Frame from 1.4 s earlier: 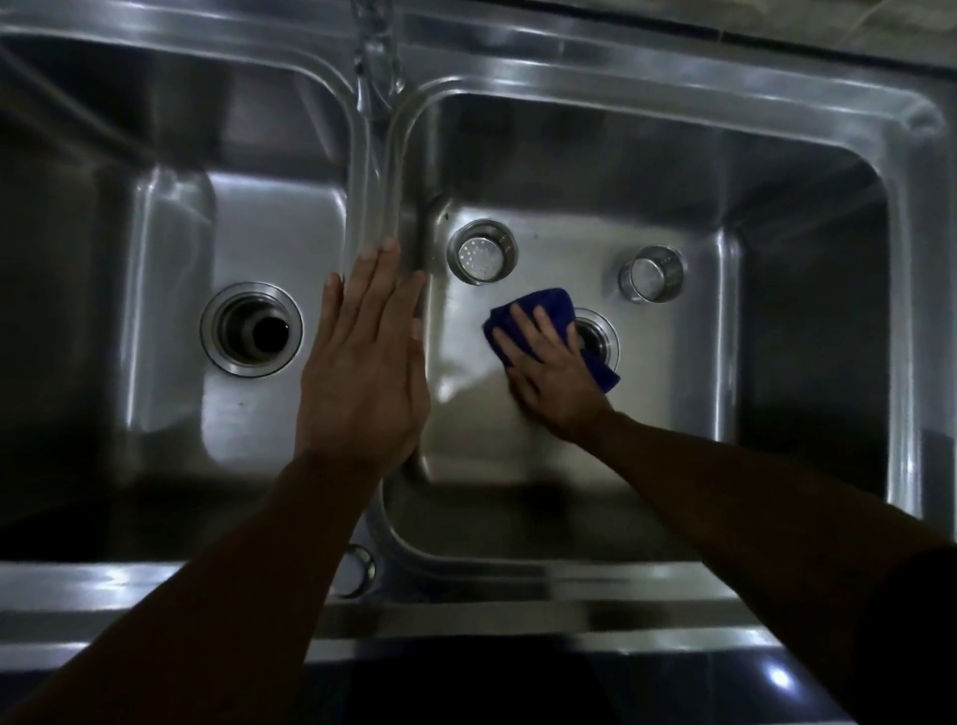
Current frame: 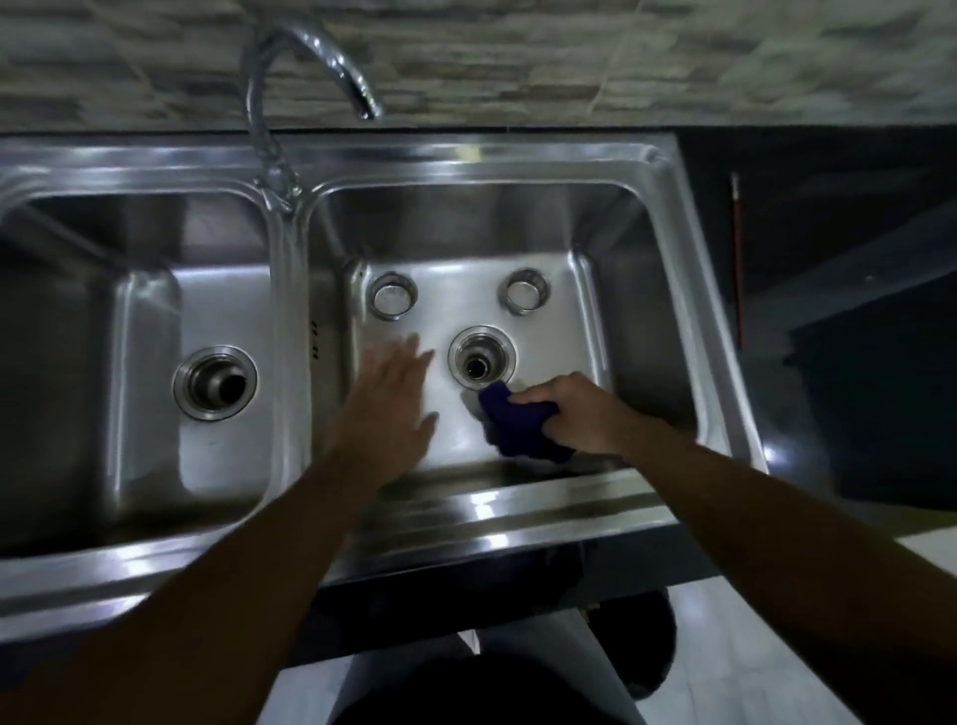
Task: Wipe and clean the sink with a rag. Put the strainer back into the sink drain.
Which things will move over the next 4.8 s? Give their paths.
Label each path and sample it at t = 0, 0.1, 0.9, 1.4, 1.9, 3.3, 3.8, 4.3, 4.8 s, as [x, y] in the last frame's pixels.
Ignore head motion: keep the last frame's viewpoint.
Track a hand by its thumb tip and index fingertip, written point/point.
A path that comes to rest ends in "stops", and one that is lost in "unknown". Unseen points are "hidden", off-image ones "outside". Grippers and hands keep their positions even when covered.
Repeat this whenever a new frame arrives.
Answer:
blue rag: [520, 423] [516, 426] [768, 399] [803, 418] [796, 410] [806, 417] stops
metal sink strainer: [523, 292] [523, 292] [523, 292] [523, 292] [523, 292] [523, 292] [523, 292] [523, 292] [502, 314]
left hand: [434, 406]/[426, 346] [508, 447]/[495, 362] [803, 388]/[781, 382] [842, 459]/[814, 420] [797, 457]/[793, 390] [506, 424]/[492, 365] [359, 349]/[340, 297] [356, 345]/[347, 309] [346, 337]/[339, 301]
right hand: [553, 421]/[511, 400] [565, 432]/[517, 405] [861, 412]/[840, 390] [872, 473]/[858, 438] [834, 429]/[871, 393] [602, 421]/[607, 360] [502, 356]/[507, 303] [510, 309]/[514, 261] [488, 341]/[493, 292]

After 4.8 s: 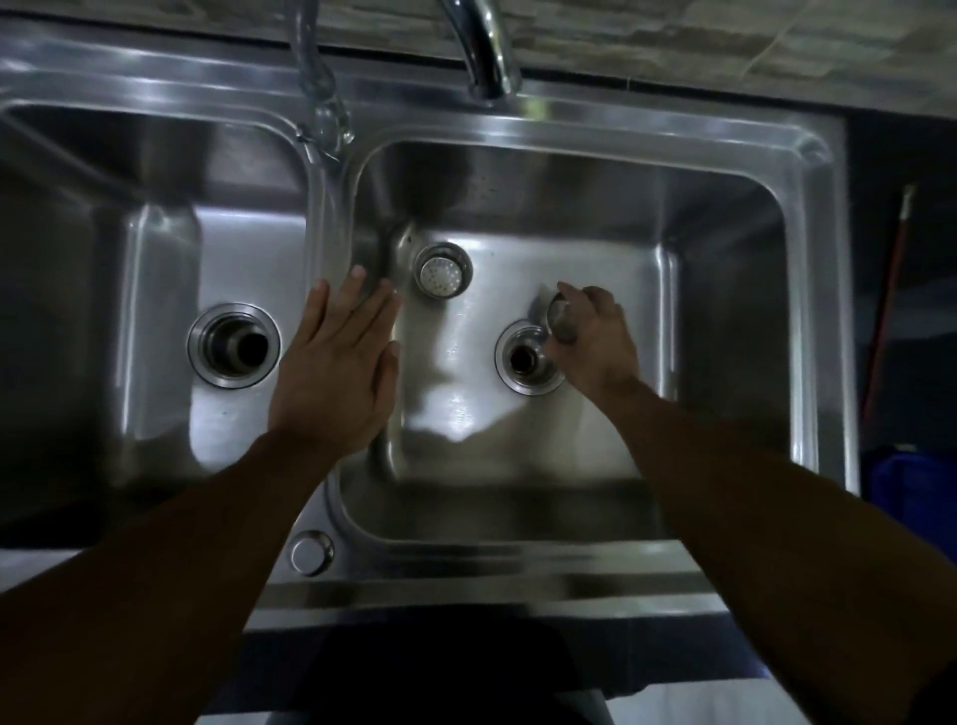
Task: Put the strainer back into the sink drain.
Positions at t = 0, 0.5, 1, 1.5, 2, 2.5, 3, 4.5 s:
metal sink strainer: [570, 315] [531, 352] [530, 357] [530, 355] [544, 350] stops
metal sink strainer: [441, 271] [441, 271] [441, 271] [441, 271] [441, 271] [470, 327] [343, 311] [226, 348]
left hand: [391, 339]/[387, 289] [389, 336]/[385, 291] [388, 336]/[386, 292] [386, 336]/[388, 292] [382, 341]/[386, 288] [377, 349]/[383, 283] [120, 358]/[110, 280] outside
right hand: [548, 345]/[564, 288] [512, 375]/[540, 324] [516, 377]/[537, 338] [516, 375]/[538, 334] [439, 305]/[464, 251] [431, 360]/[474, 284] [278, 349]/[323, 250] [229, 388]/[211, 321]

